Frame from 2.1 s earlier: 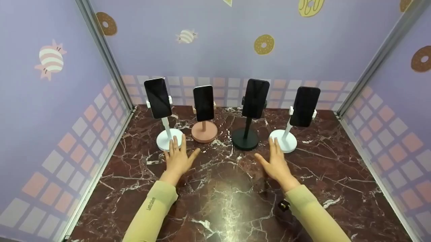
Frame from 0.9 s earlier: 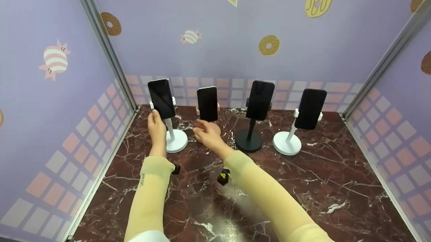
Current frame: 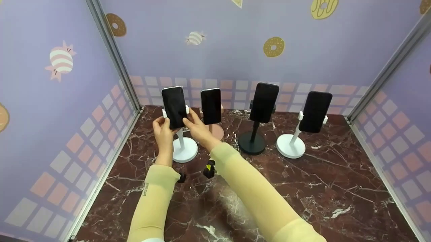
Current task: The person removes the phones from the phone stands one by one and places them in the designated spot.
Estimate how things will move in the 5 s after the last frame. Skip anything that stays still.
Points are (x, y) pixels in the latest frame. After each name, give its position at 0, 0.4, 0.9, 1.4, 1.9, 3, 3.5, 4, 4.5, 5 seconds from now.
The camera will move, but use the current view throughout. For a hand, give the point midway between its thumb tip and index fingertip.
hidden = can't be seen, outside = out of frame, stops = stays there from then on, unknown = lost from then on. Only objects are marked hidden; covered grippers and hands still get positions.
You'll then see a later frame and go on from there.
white phone stand: (181, 138) (181, 138) (181, 143) (189, 154) (225, 162) (246, 163) stops
silver-edged black smartphone: (175, 108) (174, 108) (176, 112) (186, 122) (226, 131) (252, 136) stops
left hand: (165, 115) (163, 112) (164, 114) (174, 124) (212, 130) (238, 134) stops
right hand: (184, 111) (183, 110) (186, 113) (197, 121) (237, 131) (261, 137) (265, 118) (236, 113) (241, 115) (242, 117)

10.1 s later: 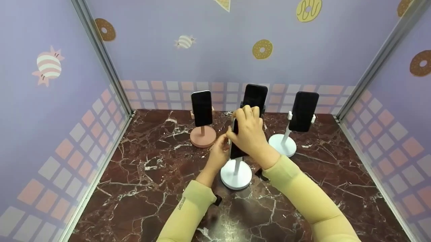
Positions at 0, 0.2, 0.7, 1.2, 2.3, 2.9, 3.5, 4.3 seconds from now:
white phone stand: (238, 163) (238, 163) (238, 163) (238, 163) (204, 154) (171, 147) (159, 140) (156, 142)
silver-edged black smartphone: (242, 136) (242, 135) (244, 131) (251, 125) (279, 137) (274, 163) (264, 185) (264, 191)
left hand: (230, 139) (240, 143) (248, 147) (244, 148) (207, 139) (172, 133) (159, 127) (156, 129)
right hand: (231, 119) (231, 118) (233, 114) (243, 107) (272, 119) (265, 147) (254, 167) (253, 174)

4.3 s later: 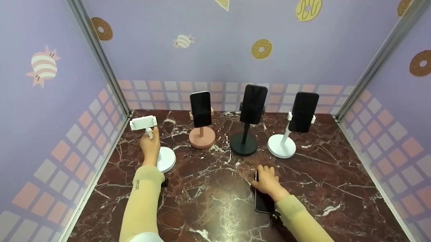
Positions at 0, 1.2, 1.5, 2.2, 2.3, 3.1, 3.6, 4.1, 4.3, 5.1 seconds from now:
left hand: (154, 130) (155, 130) (155, 130) (155, 129) (155, 129) (154, 129) (151, 134) (168, 142) (173, 131) (187, 108)
right hand: (253, 175) (251, 175) (251, 175) (250, 175) (250, 175) (250, 174) (245, 162) (231, 143) (224, 134) (213, 106)

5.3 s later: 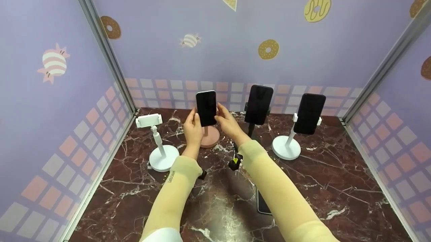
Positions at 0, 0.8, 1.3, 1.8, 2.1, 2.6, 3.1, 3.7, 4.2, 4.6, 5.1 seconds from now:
pink phone stand: (207, 130) (207, 131) (211, 140) (221, 155) (229, 165) (232, 169) stops
smaller green-edged smartphone: (207, 108) (206, 109) (210, 115) (224, 129) (232, 140) (237, 146) stops
left hand: (193, 108) (193, 109) (197, 115) (210, 129) (218, 138) (222, 144) (222, 147) stops
right hand: (215, 108) (215, 111) (219, 118) (234, 135) (243, 146) (248, 153) (245, 146) (222, 134) stops

